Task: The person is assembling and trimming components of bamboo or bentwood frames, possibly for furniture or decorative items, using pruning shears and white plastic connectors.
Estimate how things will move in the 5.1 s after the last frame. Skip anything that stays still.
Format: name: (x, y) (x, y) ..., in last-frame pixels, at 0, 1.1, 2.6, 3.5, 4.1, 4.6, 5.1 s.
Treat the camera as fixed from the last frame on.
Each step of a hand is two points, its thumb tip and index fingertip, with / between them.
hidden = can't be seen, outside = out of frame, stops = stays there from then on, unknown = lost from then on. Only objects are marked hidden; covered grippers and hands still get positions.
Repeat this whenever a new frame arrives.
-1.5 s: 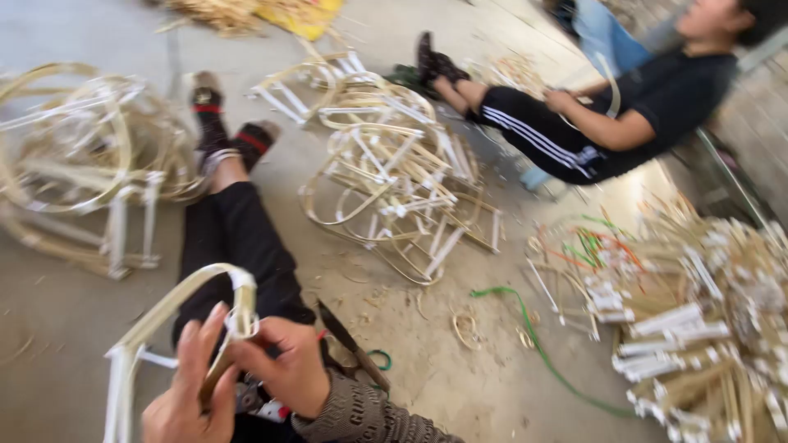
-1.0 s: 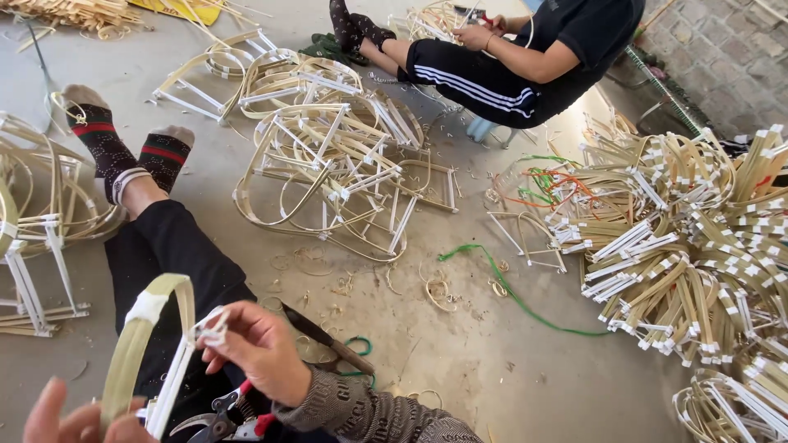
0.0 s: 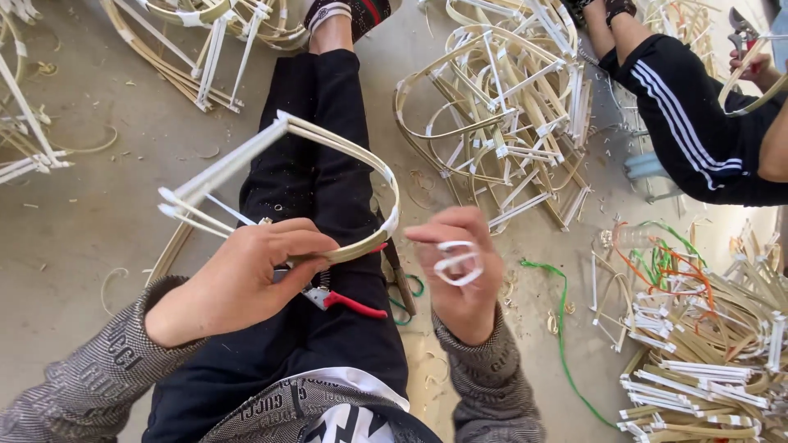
bent bamboo frame with white crossbars: (289, 185) (295, 233) (325, 183) (329, 214) (343, 209) (314, 223) (310, 211)
white binding strip: (457, 262) (382, 279) (390, 247) (341, 242) (328, 221) (370, 280) (358, 312)
left hand: (322, 266)/(336, 250) (320, 317)/(328, 305) (330, 225)/(323, 187) (328, 247)/(327, 212) (323, 239)/(326, 197) (343, 253)/(354, 232) (343, 293)/(353, 276)
right hand: (434, 234)/(431, 226) (357, 320)/(360, 308) (480, 254)/(465, 286) (347, 245)/(344, 237) (347, 233)/(334, 225) (377, 267)/(373, 255) (370, 291)/(379, 277)

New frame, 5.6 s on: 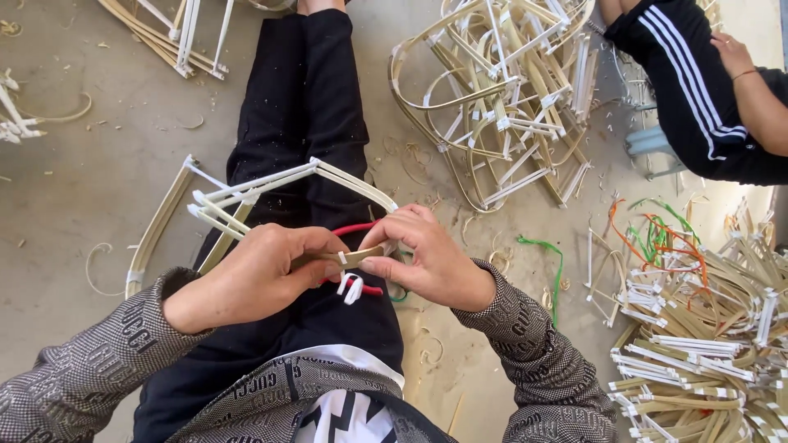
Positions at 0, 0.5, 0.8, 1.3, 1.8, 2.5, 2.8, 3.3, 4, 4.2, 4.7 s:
bent bamboo frame with white crossbars: (302, 212) (315, 198) (318, 200) (315, 197) (310, 176) (338, 171) (349, 169) (351, 174) (355, 166) (340, 151) (332, 189)
white binding strip: (350, 283) (351, 287) (365, 267) (369, 273) (379, 250) (373, 217) (340, 211) (328, 233) (390, 271) (403, 272) (369, 149)
left hand: (335, 269)/(346, 261) (334, 265)/(361, 253) (350, 254)/(376, 236) (354, 256)/(377, 238) (372, 235)/(386, 216) (367, 197)/(383, 195) (336, 183)/(353, 179) (341, 203)/(359, 194) (347, 190)/(365, 174) (366, 180)/(377, 172) (367, 231)/(381, 225)
right hand: (367, 270)/(369, 256) (373, 271)/(381, 259) (378, 253)/(370, 234) (376, 262)/(373, 240) (391, 234)/(382, 214) (383, 208)/(402, 204) (404, 213)/(410, 201) (349, 236)/(346, 219) (392, 307)/(410, 299) (415, 316)/(420, 320) (376, 58)/(376, 59)

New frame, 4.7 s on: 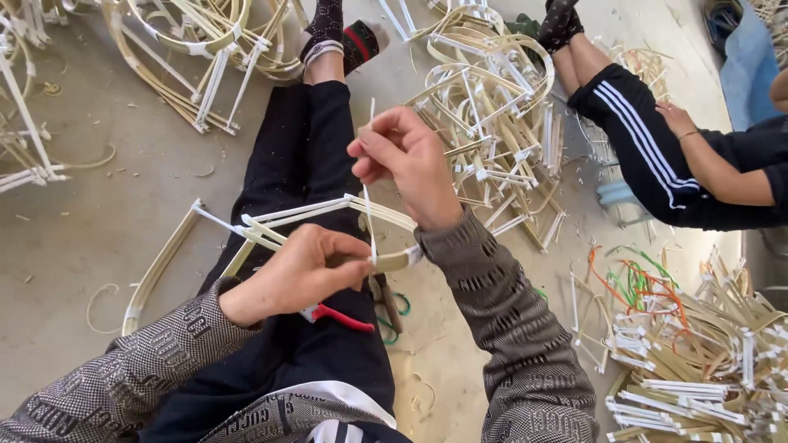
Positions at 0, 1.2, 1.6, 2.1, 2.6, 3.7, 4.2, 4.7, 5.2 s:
bent bamboo frame with white crossbars: (335, 231) (329, 228) (338, 235) (337, 240) (339, 239) (334, 223) (339, 233) (330, 228) (355, 218)
white binding strip: (368, 197) (380, 232) (377, 232) (395, 234) (373, 254) (399, 258) (391, 247) (378, 240) (377, 241)
left hand: (365, 268)/(377, 263) (367, 280)/(368, 271) (366, 276)/(359, 269) (363, 289)/(374, 272) (370, 290)/(382, 265) (374, 255)/(383, 253) (371, 270)/(378, 264) (371, 269)/(373, 266) (372, 231)/(368, 240)
right hand: (374, 128)/(374, 128) (366, 248)/(383, 244) (367, 247)/(378, 243) (371, 256)/(390, 260) (369, 253)/(380, 261) (386, 245)/(392, 237) (390, 243)/(385, 234) (372, 233)/(373, 245) (373, 256)/(378, 251)

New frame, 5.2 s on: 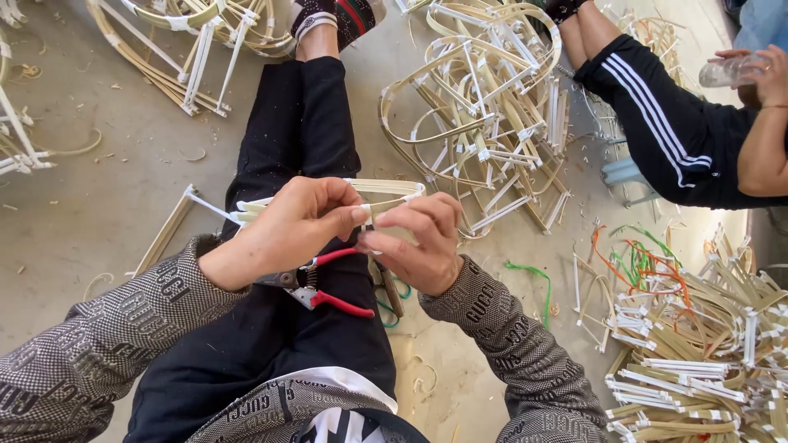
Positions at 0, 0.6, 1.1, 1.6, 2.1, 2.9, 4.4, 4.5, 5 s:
bent bamboo frame with white crossbars: (345, 201) (331, 212) (330, 213) (350, 194) (359, 149) (268, 173) (339, 171) (340, 173) (339, 178)
white binding strip: (367, 224) (376, 235) (379, 240) (360, 232) (365, 251) (333, 192) (318, 203) stops
left hand: (363, 213)/(360, 224) (362, 254)/(365, 256) (371, 269)/(387, 238) (352, 221)/(351, 225) (347, 260)/(363, 259) (325, 195)/(333, 187) (308, 205)/(317, 192) (309, 206)/(318, 194) (309, 211)/(315, 200)
right hand: (364, 240)/(367, 234) (372, 219)/(377, 215) (377, 223)/(383, 232) (459, 171)/(444, 175) (395, 241)/(365, 266) (345, 189)/(339, 195) (339, 205)/(336, 193) (335, 203)/(336, 189) (326, 214)/(325, 199)

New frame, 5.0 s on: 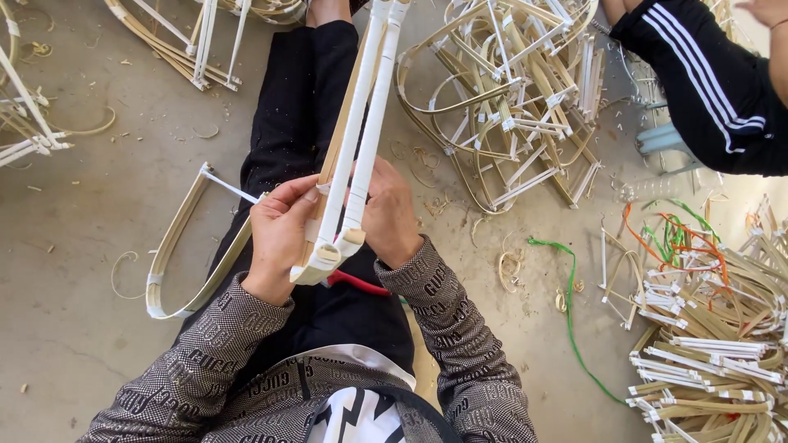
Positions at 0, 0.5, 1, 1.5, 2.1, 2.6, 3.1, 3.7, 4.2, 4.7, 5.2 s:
bent bamboo frame with white crossbars: (347, 154) (359, 169) (343, 166) (372, 195) (386, 208) (402, 220) (395, 210) (429, 261) (301, 131) (308, 146) (307, 104)
white binding strip: (323, 188) (324, 198) (318, 195) (313, 190) (321, 201) (325, 198) (330, 198) (324, 214) (273, 183) (299, 226) (306, 198)
left hand: (315, 189)/(322, 177) (316, 198)/(324, 187) (313, 196)/(320, 186) (309, 192)/(316, 180) (314, 190)/(321, 179) (317, 190)/(325, 180) (316, 190)/(326, 179) (324, 196)/(336, 185) (265, 175)/(243, 86) (301, 210)/(306, 147) (298, 198)/(317, 189)
right hand: (332, 195)/(332, 178) (334, 202)/(335, 190) (324, 204)/(329, 202) (314, 211)/(321, 183) (329, 224)/(338, 197) (322, 217)/(330, 205) (332, 214)/(336, 207) (353, 208)/(338, 222) (353, 230)/(340, 230) (310, 228)/(305, 214) (319, 242)/(318, 242)

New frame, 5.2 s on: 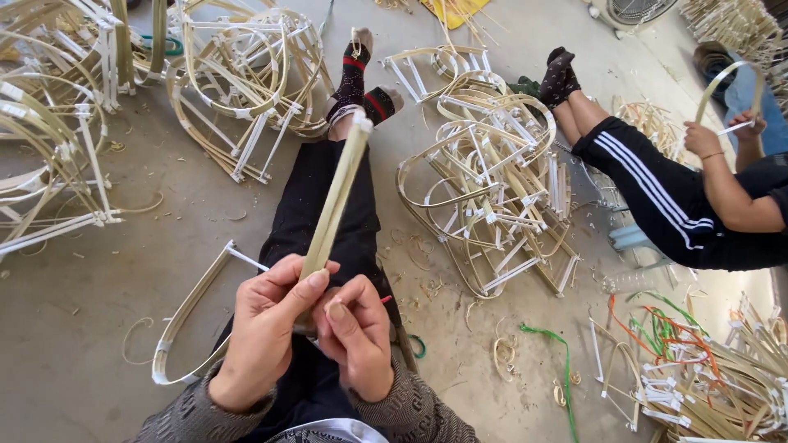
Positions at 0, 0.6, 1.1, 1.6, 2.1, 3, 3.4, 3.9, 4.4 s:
bent bamboo frame with white crossbars: (332, 209) (319, 200) (297, 224) (274, 248) (251, 272) (233, 282) (254, 261) (320, 260) (321, 260)
white binding strip: (325, 278) (330, 256) (329, 265) (328, 273) (327, 281) (351, 296) hidden hidden hidden
green-handled scissors: (412, 346) (412, 346) (412, 346) (412, 346) (403, 373) (365, 302) (401, 272) (404, 235) (391, 253)
dark knife with wooden handle: (399, 326) (399, 326) (399, 326) (414, 287) (379, 252) (379, 252) (379, 252) hidden hidden
left hand: (318, 278)/(333, 272) (325, 267)/(328, 259) (278, 265)/(277, 264) unknown
right hand: (335, 313)/(333, 314) (346, 301)/(348, 308) (408, 306)/(418, 299) (403, 361)/(409, 346) (400, 386)/(405, 374) (362, 352)/(384, 316) (397, 299)/(397, 288) (375, 262)/(390, 249) (369, 266)/(385, 254)

